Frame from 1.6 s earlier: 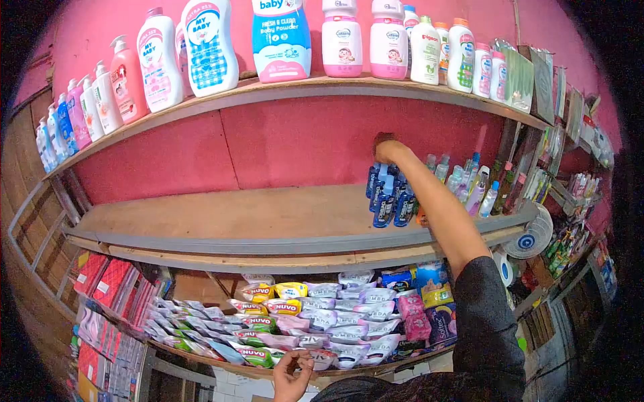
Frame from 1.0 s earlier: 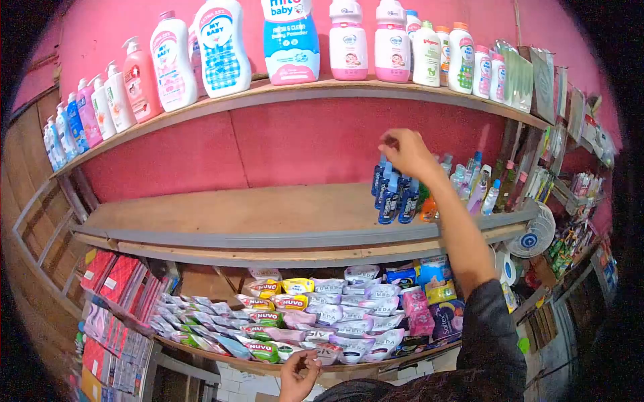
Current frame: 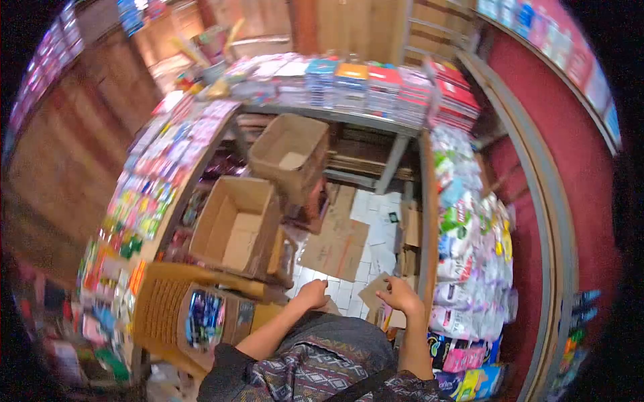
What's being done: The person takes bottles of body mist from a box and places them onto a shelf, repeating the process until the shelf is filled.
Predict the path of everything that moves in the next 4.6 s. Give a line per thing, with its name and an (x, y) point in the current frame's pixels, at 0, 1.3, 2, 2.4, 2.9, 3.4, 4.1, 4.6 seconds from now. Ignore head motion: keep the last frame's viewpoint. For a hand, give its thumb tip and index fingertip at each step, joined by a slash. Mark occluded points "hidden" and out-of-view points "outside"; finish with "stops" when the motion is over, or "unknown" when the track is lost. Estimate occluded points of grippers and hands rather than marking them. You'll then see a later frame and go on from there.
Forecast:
blue mist bottle with light blue cap: hidden hidden (208, 316) (208, 310) (240, 312) (241, 323) (228, 324) (237, 317)
blue mist bottle with light blue cap: hidden hidden hidden hidden hidden (204, 300) (204, 316) (225, 318)
left hand: (328, 297)/(324, 288) (208, 321)/(208, 322) (214, 317)/(209, 320) (207, 320)/(207, 319) (207, 318)/(207, 318) (211, 307)/(206, 297) (194, 315)/(200, 316) (215, 314)/(221, 319)
right hand: (377, 294)/(386, 280) (270, 337)/(271, 326) (271, 339)/(273, 327) (239, 331)/(246, 324) (235, 312)/(238, 310) (235, 324)/(240, 322) (221, 320)/(225, 321) (228, 312)/(231, 311)

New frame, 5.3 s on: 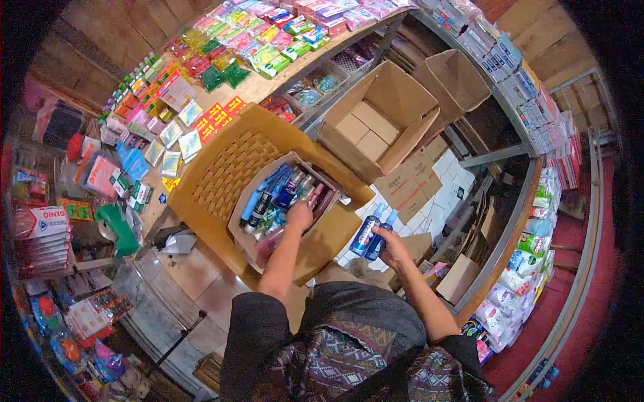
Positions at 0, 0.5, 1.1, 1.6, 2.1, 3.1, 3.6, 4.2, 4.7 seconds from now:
blue mist bottle with light blue cap: (380, 238) (389, 234) (475, 244) (512, 260) (534, 272) (550, 297) (557, 310) (561, 303) (562, 298)
blue mist bottle with light blue cap: (366, 232) (373, 228) (465, 229) (505, 267) (530, 270) (547, 303) (553, 306) (557, 297) (559, 292)
pink mist bottle: (313, 197) (342, 207) (465, 222) (519, 259) (543, 263) (570, 310) hidden hidden (575, 350)
left hand: (312, 208)/(306, 205) (349, 225)/(346, 221) (458, 236)/(455, 231) (509, 270)/(508, 260) (532, 266)/(528, 266) (549, 297)/(546, 303) (553, 301)/(552, 305) (557, 293)/(556, 298) (559, 287)/(558, 293)
right hand: (375, 228)/(372, 227) (382, 226)/(377, 222) (481, 230)/(471, 230) (514, 255)/(510, 249) (556, 283)/(555, 283) (568, 317)/(569, 319) unknown

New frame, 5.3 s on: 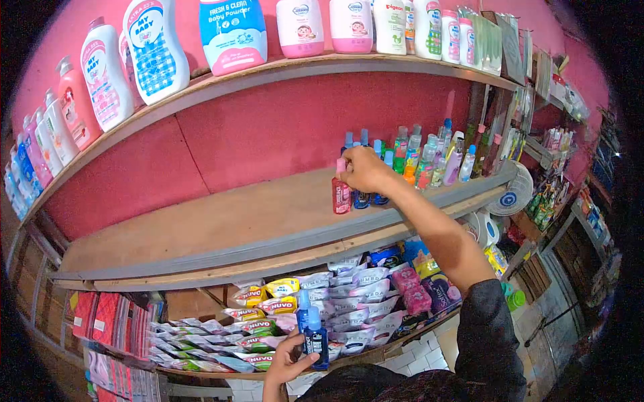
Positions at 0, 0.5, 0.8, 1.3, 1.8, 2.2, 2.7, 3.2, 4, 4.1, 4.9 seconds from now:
blue mist bottle with light blue cap: (304, 315) (305, 315) (305, 317) (307, 316) (302, 312) (294, 275) (287, 267) (270, 310) stops
blue mist bottle with light blue cap: (316, 342) (318, 344) (317, 345) (319, 344) (316, 340) (319, 298) (324, 257) (323, 144) (332, 178) stops
left hand: (318, 355)/(317, 341) (320, 357)/(320, 342) (320, 358)/(319, 343) (321, 357)/(321, 343) (322, 356)/(319, 338) (323, 323)/(311, 304) (320, 305)/(314, 289) (294, 337)/(293, 325) (291, 344)/(287, 331) stops
right hand: (341, 175)/(348, 167) (343, 170)/(349, 168) (341, 169)/(347, 167) (338, 166)/(345, 170) (346, 157)/(352, 146) (330, 253)/(318, 238) (339, 225)/(328, 216) (334, 124)/(335, 115) (339, 152)/(337, 148) (338, 151)/(337, 147) (334, 151)/(338, 146)

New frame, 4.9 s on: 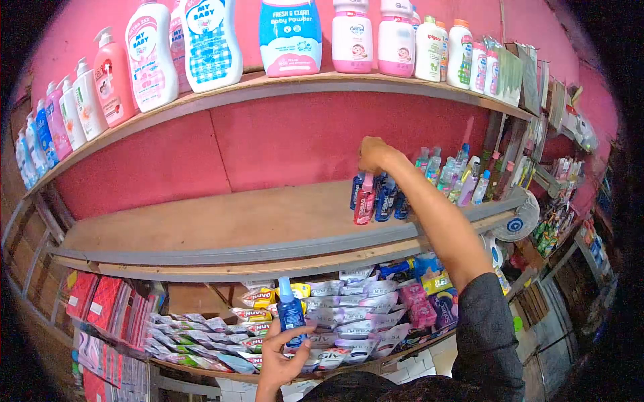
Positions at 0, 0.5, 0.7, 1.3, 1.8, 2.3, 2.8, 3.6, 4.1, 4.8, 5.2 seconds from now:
blue mist bottle with light blue cap: (291, 314) (301, 291) (310, 291) (298, 275) (330, 151) (350, 170) (350, 177) (353, 174) (353, 174) hidden hidden
left hand: (307, 342)/(310, 330) (308, 326)/(314, 324) (315, 326)/(316, 322) (298, 301)/(288, 281) (290, 323)/(289, 317) (298, 331)/(297, 327) (295, 332)/(294, 327) (299, 337)/(298, 332) (335, 356)/(330, 350) outside outside
right hand: (362, 164)/(366, 160) (316, 247)/(314, 224) (312, 275)/(306, 265) (307, 247)/(308, 245) (345, 130)/(354, 127) (362, 156)/(365, 155) (360, 156)/(357, 152) (357, 146)/(366, 144) (371, 299)/(363, 279) outside outside

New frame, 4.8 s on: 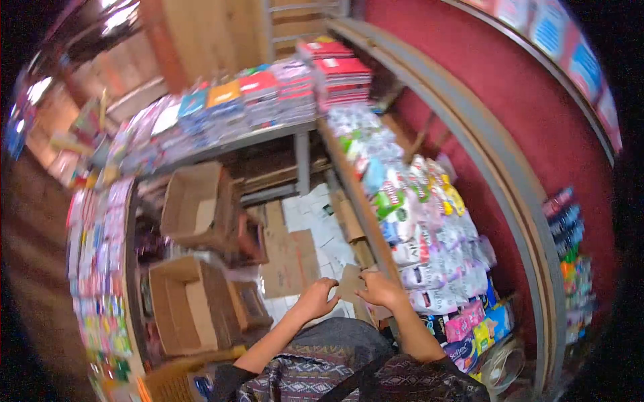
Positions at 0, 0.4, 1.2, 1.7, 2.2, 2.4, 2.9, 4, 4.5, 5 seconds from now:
square dark blue perfume bottle: hidden hidden (215, 392) (215, 392) (215, 392) (217, 394) (225, 392) outside outside outside
left hand: (339, 296)/(336, 286) (270, 344)/(262, 337) outside outside (220, 399)/(210, 396) (220, 398)/(213, 397) (225, 401)/(215, 396) outside outside outside
right hand: (357, 292)/(363, 276) (303, 338)/(302, 322) (298, 375)/(291, 365) (287, 386)/(279, 375) (274, 395)/(268, 386) (268, 397)/(261, 388) (222, 399)/(222, 393) outside outside outside

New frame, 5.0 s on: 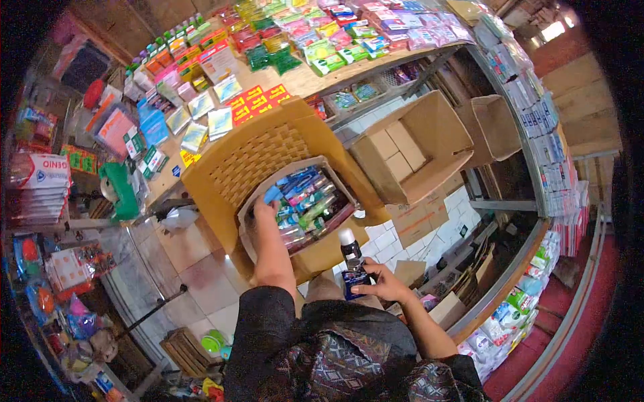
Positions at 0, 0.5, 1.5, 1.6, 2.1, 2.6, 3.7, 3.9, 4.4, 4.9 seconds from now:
square dark blue perfume bottle: (355, 283) (369, 278) (465, 302) (474, 305) (513, 329) (534, 343) (530, 397) (525, 398) stops
black spray can with pale cap: (351, 251) (369, 238) (485, 281) (488, 289) (501, 277) (537, 287) (537, 300) (531, 297) (543, 309) (541, 307)
light blue spray bottle: (271, 196) (263, 211) (476, 267) (495, 277) (507, 276) (547, 283) (545, 297) (540, 293) (552, 307) (551, 304)
left hand: (262, 192)/(266, 194) (260, 202)/(260, 200) (470, 284)/(473, 274) (488, 293)/(491, 282) (513, 276)/(507, 274) (549, 285)/(541, 285) (547, 300)/(543, 299) (542, 296)/(537, 296) (549, 314)/(548, 310) (552, 308)/(547, 306)
right hand: (354, 292)/(351, 279) (369, 286)/(366, 273) (471, 313)/(469, 304) (483, 317)/(478, 309) (521, 333)/(521, 329) (538, 346)/(538, 350) (530, 399)/(532, 401) (526, 400)/outside stops

